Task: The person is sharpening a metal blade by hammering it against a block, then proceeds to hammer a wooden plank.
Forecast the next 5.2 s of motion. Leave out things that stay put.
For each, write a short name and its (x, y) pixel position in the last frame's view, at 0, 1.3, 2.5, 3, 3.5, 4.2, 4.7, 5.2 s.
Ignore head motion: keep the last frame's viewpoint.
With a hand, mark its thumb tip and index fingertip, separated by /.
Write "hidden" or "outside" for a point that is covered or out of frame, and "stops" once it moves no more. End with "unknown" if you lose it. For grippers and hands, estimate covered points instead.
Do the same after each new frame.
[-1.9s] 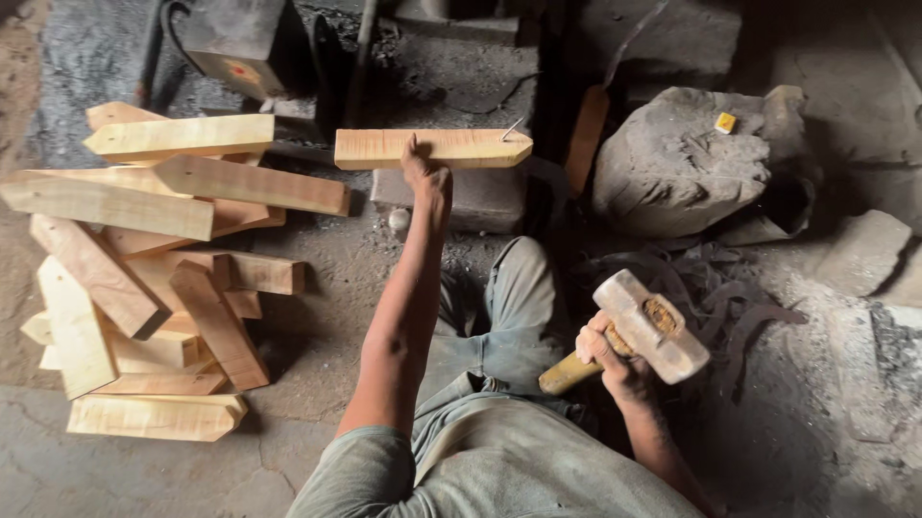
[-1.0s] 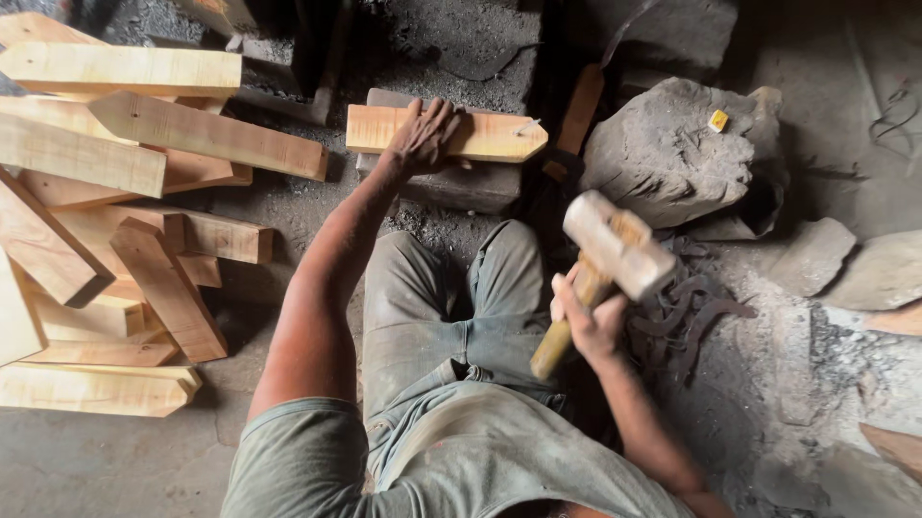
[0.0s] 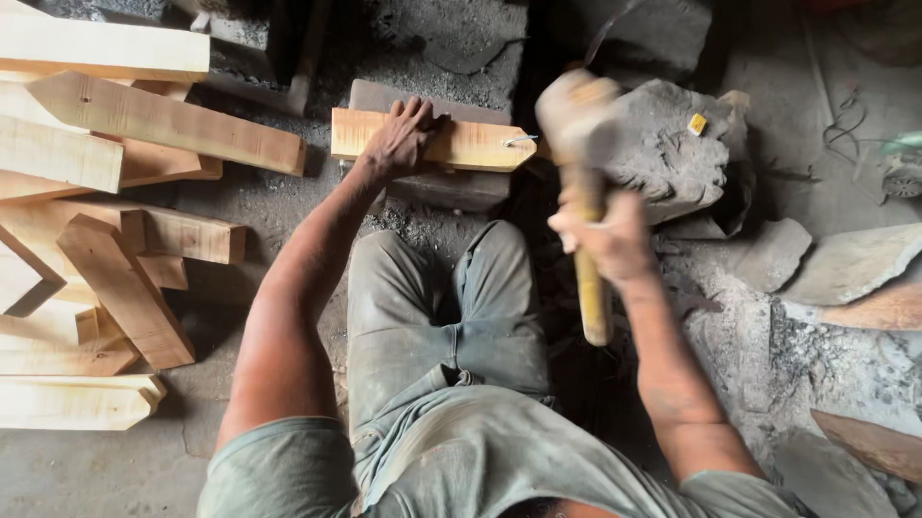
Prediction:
short sledge hammer with yellowish handle: (583, 180) (784, 99) (727, 136) (622, 160) (595, 215) (610, 191) (624, 149) (615, 320)
left hand: (442, 151)/(450, 110) (421, 157)/(446, 117) (424, 181)/(441, 126) (406, 147)/(406, 139) (436, 178)/(448, 113) (438, 180)/(449, 119) (429, 181)/(441, 119) (445, 180)/(436, 123)
right hand: (559, 223)/(566, 211) (596, 155)/(610, 155) (668, 152)/(685, 142) (594, 169)/(607, 165) (574, 188)/(582, 194) (587, 201)/(598, 200) (601, 148)/(617, 150) (585, 306)/(596, 299)

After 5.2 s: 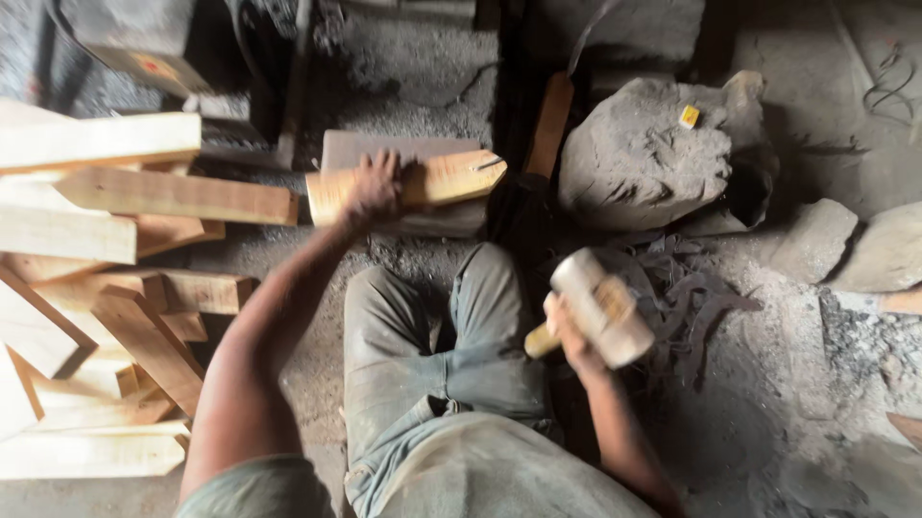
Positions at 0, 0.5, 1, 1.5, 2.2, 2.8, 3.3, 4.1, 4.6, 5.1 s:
short sledge hammer with yellowish handle: (591, 314) (594, 317) (578, 225) (374, 200) (466, 193) (495, 245) (495, 247) (471, 247) (573, 122) (519, 97)
pointed wooden plank with curved blade attached: (406, 186) (338, 325) (302, 302) (302, 311) (353, 340) (407, 323) (400, 307) (369, 251) (346, 299) (352, 301)
left hand: (425, 205)/(410, 155) (338, 322)/(353, 337) (298, 290)/(311, 313) (303, 294)/(315, 321) (349, 324)/(357, 328) (381, 300)/(426, 309) (406, 273)/(380, 260) (377, 253)/(374, 253) (374, 267)/(371, 263) (383, 272)/(379, 268)
right hand: (560, 303)/(570, 296) (553, 308)/(557, 316) (573, 295)/(539, 252) (374, 222)/(390, 236) (446, 206)/(467, 231) (478, 252)/(491, 257) (477, 249)/(488, 254) (458, 269)/(467, 264) (516, 110)/(530, 97) (476, 160)/(493, 149)

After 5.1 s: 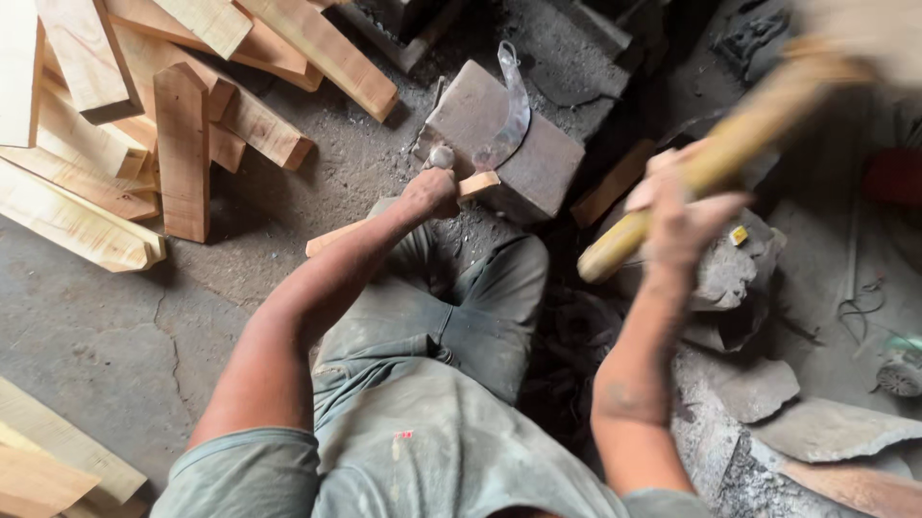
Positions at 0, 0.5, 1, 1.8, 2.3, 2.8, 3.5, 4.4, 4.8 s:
short sledge hammer with yellowish handle: (749, 129) (551, 161) (644, 121) (571, 171) (646, 117) (809, 130) (570, 208) (564, 225) (562, 219)
pointed wooden plank with curved blade attached: (403, 213) (402, 212) (390, 222) (364, 243) (375, 236) (368, 241) (377, 240) (347, 300) (380, 272)
left hand: (447, 205)/(443, 200) (448, 202)/(442, 196) (440, 215)/(437, 207) (422, 229)/(418, 227) (422, 229)/(421, 227) (417, 231)/(413, 235) (425, 251)/(414, 231) (372, 290)/(367, 268) (409, 260)/(401, 237)
right hand: (666, 158)/(683, 158) (526, 205)/(537, 204) (570, 166)/(597, 158) (545, 205)/(552, 210) (577, 143)/(596, 140) (836, 95)/(886, 99) (551, 236)/(560, 243) (540, 249)/(549, 253) (540, 236)/(561, 235)

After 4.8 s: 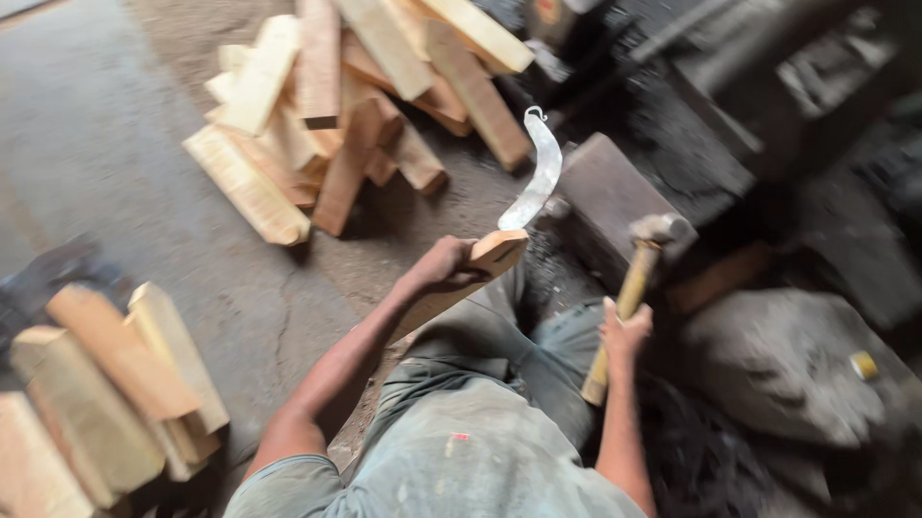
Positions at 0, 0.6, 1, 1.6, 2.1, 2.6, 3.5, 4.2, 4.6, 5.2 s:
short sledge hammer with yellowish handle: (631, 292) (777, 198) (723, 228) (671, 257) (602, 304) (610, 317) (618, 291) (604, 275) (612, 265) (713, 330)
pointed wooden plank with curved blade attached: (454, 283) (480, 276) (477, 278) (459, 300) (341, 336) outside (9, 436) (9, 436) (9, 436) hidden
pale pointed wooden plank: (245, 184) (245, 184) (245, 184) (245, 184) (245, 184) (245, 184) (219, 198) (318, 268) (386, 265) (434, 262)
left hand: (484, 278)/(483, 257) (528, 262)/(522, 264) (521, 271)/(517, 273) (506, 291)/(503, 289) (384, 305)/(372, 294) (3, 344)/outside (278, 232)/(218, 243) (344, 251)/(383, 237) (407, 229)/(458, 241) (432, 270)/(447, 280)
right hand: (606, 302)/(626, 308) (686, 268)/(693, 272) (657, 244)/(665, 248) (640, 279)/(646, 292) (590, 313)/(603, 318) (601, 317)/(637, 327) (596, 322)/(598, 334) (591, 310)/(603, 316) (599, 301)/(612, 307) (657, 474)/(651, 479)

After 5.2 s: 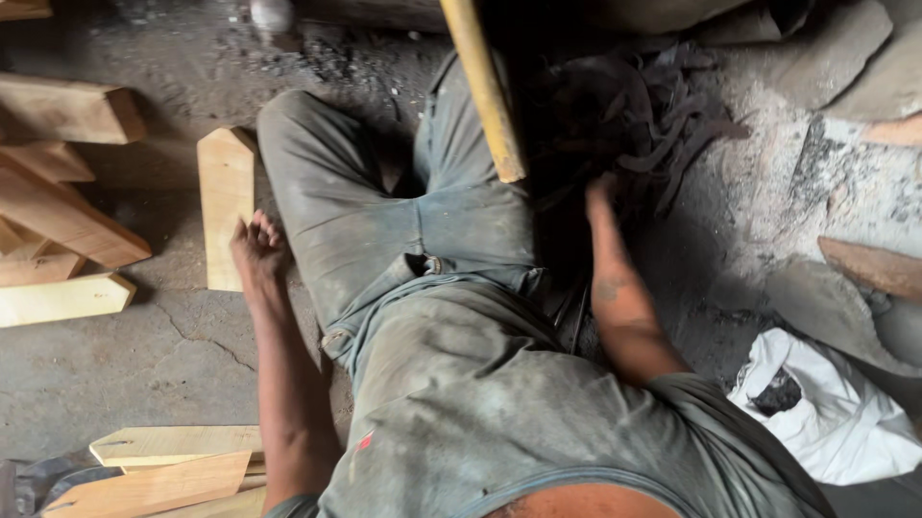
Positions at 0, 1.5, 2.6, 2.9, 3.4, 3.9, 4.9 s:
short sledge hammer with yellowish handle: (483, 86) (483, 86) (417, 47) (380, 55) outside outside (448, 68)
pale pointed wooden plank: (228, 209) (216, 228) (189, 281) stops
curved metal blade: hidden hidden outside (235, 15) (253, 30) outside outside
left hand: (235, 221)/(259, 213) (224, 200)/(236, 202) (281, 86)/(297, 89) (269, 88)/(292, 94) (273, 94)/(291, 110) (277, 52)/(315, 81) (175, 34)/(168, 20)
right hand: (589, 161)/(587, 169) (547, 153)/(546, 155) (435, 89)/(429, 82) (354, 65)/(370, 69) unknown

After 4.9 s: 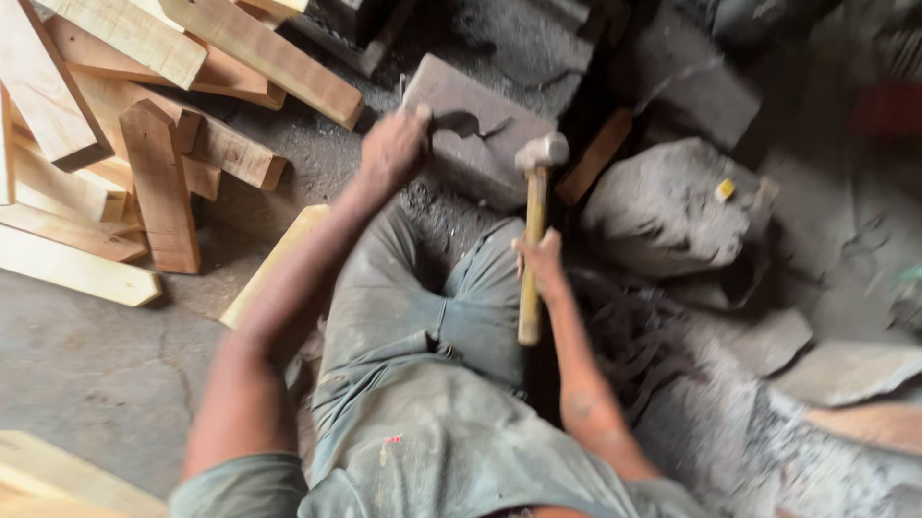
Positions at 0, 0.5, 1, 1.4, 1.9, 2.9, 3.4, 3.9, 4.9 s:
short sledge hammer with yellowish handle: (536, 223) (719, 112) (543, 140) (501, 180) (527, 209) (535, 196) (746, 134) (589, 186) (538, 192)
curved metal blade: (452, 121) (463, 122) (450, 120) (448, 113) (453, 155) (514, 121) (522, 121) (502, 115) (538, 192)
left hand: (417, 132)/(417, 125) (428, 144)/(428, 136) (418, 134)/(416, 128) (412, 133)/(409, 121) (414, 178)/(421, 153) (469, 156)/(468, 172) (474, 153)/(465, 164) (460, 162)/(466, 180) (333, 230)/(310, 224)
right hand: (514, 240)/(528, 241) (641, 106)/(664, 92) (522, 180)/(541, 177) (494, 208)/(506, 198) (513, 231)/(527, 227) (515, 218)/(526, 211) (675, 92)/(705, 100) (558, 216)/(573, 218) (497, 227)/(506, 234)

